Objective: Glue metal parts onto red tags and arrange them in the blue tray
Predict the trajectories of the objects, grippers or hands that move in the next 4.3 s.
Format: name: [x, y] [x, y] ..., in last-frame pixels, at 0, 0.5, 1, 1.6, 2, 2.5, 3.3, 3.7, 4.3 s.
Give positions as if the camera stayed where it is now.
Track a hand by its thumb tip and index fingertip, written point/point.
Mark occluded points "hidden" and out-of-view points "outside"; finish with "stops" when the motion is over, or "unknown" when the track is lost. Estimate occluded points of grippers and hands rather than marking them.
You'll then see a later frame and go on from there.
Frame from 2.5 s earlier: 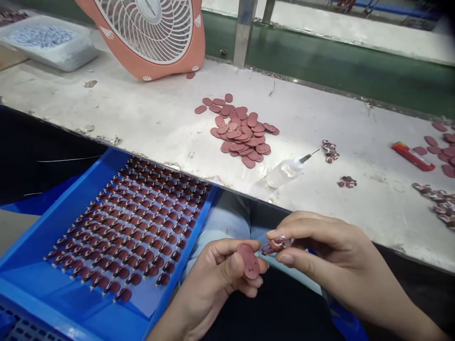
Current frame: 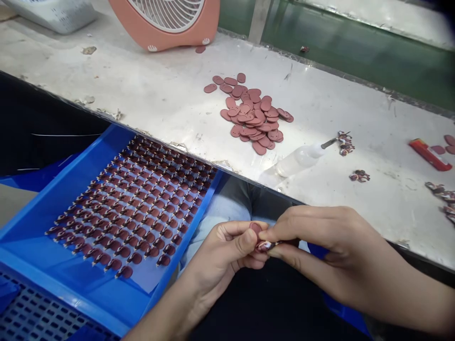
clear glue bottle with needle tip: [297, 161] [297, 161] [297, 161] [297, 161] [297, 161] [297, 161] [293, 161] [306, 169] [314, 177]
red oval tag: [256, 234] [255, 237] [247, 236] [230, 208] [141, 256] [142, 271] hidden hidden hidden
small shiny metal part: [265, 245] [264, 242] [256, 239] [221, 221] [134, 256] [135, 271] hidden hidden hidden
left hand: [261, 231]/[269, 231] [253, 231]/[264, 241] [243, 224]/[260, 232] [234, 224]/[224, 230] [139, 255]/[138, 253] [135, 274]/[139, 273] [196, 178]/[199, 166] [236, 127]/[233, 124] [238, 137]/[230, 137]
right hand: [275, 243]/[263, 252] [272, 251]/[256, 242] [266, 243]/[248, 234] [236, 228]/[226, 219] [241, 262]/[234, 268] [248, 249]/[244, 252] [282, 174]/[310, 147] [290, 174]/[295, 165] [290, 184]/[297, 171]

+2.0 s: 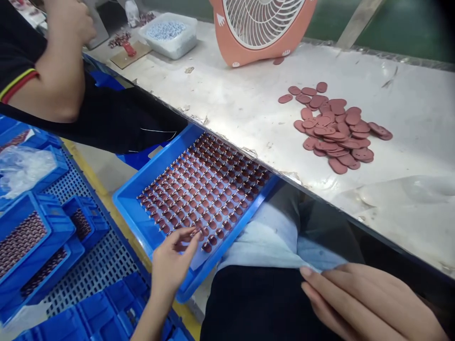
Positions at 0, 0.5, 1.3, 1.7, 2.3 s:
clear glue bottle with needle tip: [402, 192] [402, 192] [395, 186] [416, 200] [431, 214]
red oval tag: [198, 234] [191, 246] hidden hidden hidden
small shiny metal part: [194, 232] [187, 244] hidden hidden hidden
left hand: [198, 233]/[196, 231] [187, 246]/[189, 247] [268, 181]/[272, 170] [315, 136]/[309, 133] [316, 147]/[305, 145]
right hand: [313, 279]/[304, 281] [318, 269]/[313, 269] [374, 198]/[430, 173] [389, 201]/[397, 191] [386, 213]/[401, 199]

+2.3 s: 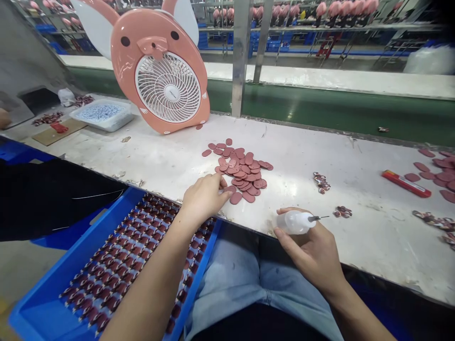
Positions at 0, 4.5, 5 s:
clear glue bottle with needle tip: [294, 223] [294, 201] [290, 202]
right hand: [277, 230]/[281, 217] [286, 211]/[286, 192] [356, 207]/[337, 202]

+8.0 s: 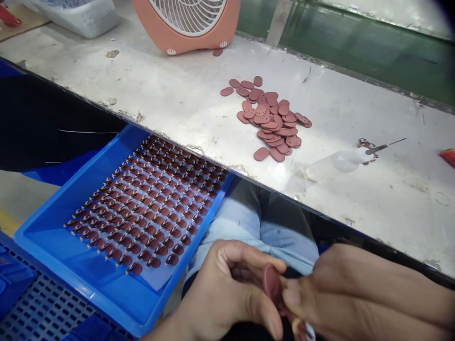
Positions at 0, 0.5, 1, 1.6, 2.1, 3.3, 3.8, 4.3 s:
red oval tag: [272, 286] [265, 252] [265, 250] [256, 254] [256, 213] [138, 282] [145, 277] hidden
small shiny metal part: hidden [281, 270] [283, 267] [270, 270] [248, 231] [130, 283] [138, 276] hidden
left hand: [290, 326]/[275, 271] [271, 265]/[270, 246] [268, 260]/[272, 247] [251, 263]/[267, 250] [248, 238]/[236, 224] [134, 282]/[139, 282] [139, 281]/[142, 283] [199, 205]/[199, 195]

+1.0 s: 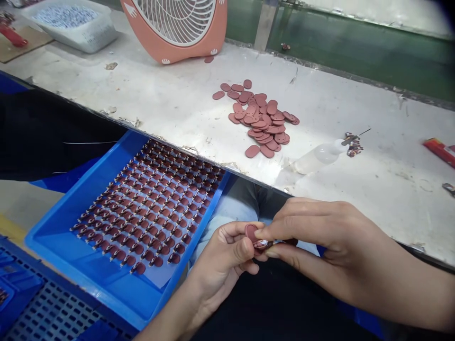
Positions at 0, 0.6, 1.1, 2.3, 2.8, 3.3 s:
red oval tag: [253, 236] [246, 240] [245, 203] [142, 280] [148, 275] hidden
small shiny metal part: [262, 243] [254, 246] [239, 217] [136, 280] [143, 274] hidden
left hand: [254, 242]/[260, 234] [240, 246]/[257, 237] [237, 225]/[229, 215] [138, 279]/[142, 280] [143, 279]/[146, 281] [196, 202]/[196, 192]
right hand: [274, 245]/[267, 254] [267, 249]/[251, 240] [255, 222]/[248, 214] [259, 248]/[254, 250] [265, 238]/[258, 238] [416, 82]/[410, 88]

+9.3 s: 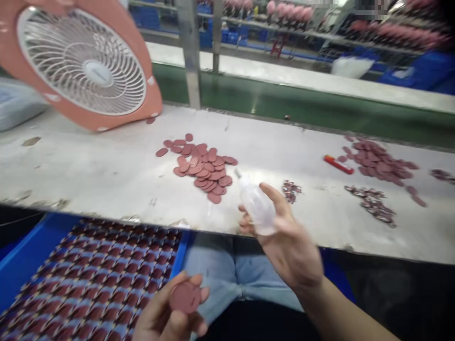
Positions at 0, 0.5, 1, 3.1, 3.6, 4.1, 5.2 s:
clear glue bottle with needle tip: [257, 207] [255, 191] stops
red oval tag: hidden hidden [216, 293] outside outside [214, 331] [194, 289]
small shiny metal part: hidden [294, 193] [294, 208] hidden hidden outside [202, 300]
right hand: [274, 214]/[257, 189] [297, 192]/[293, 193] [295, 212]/[295, 211] unknown

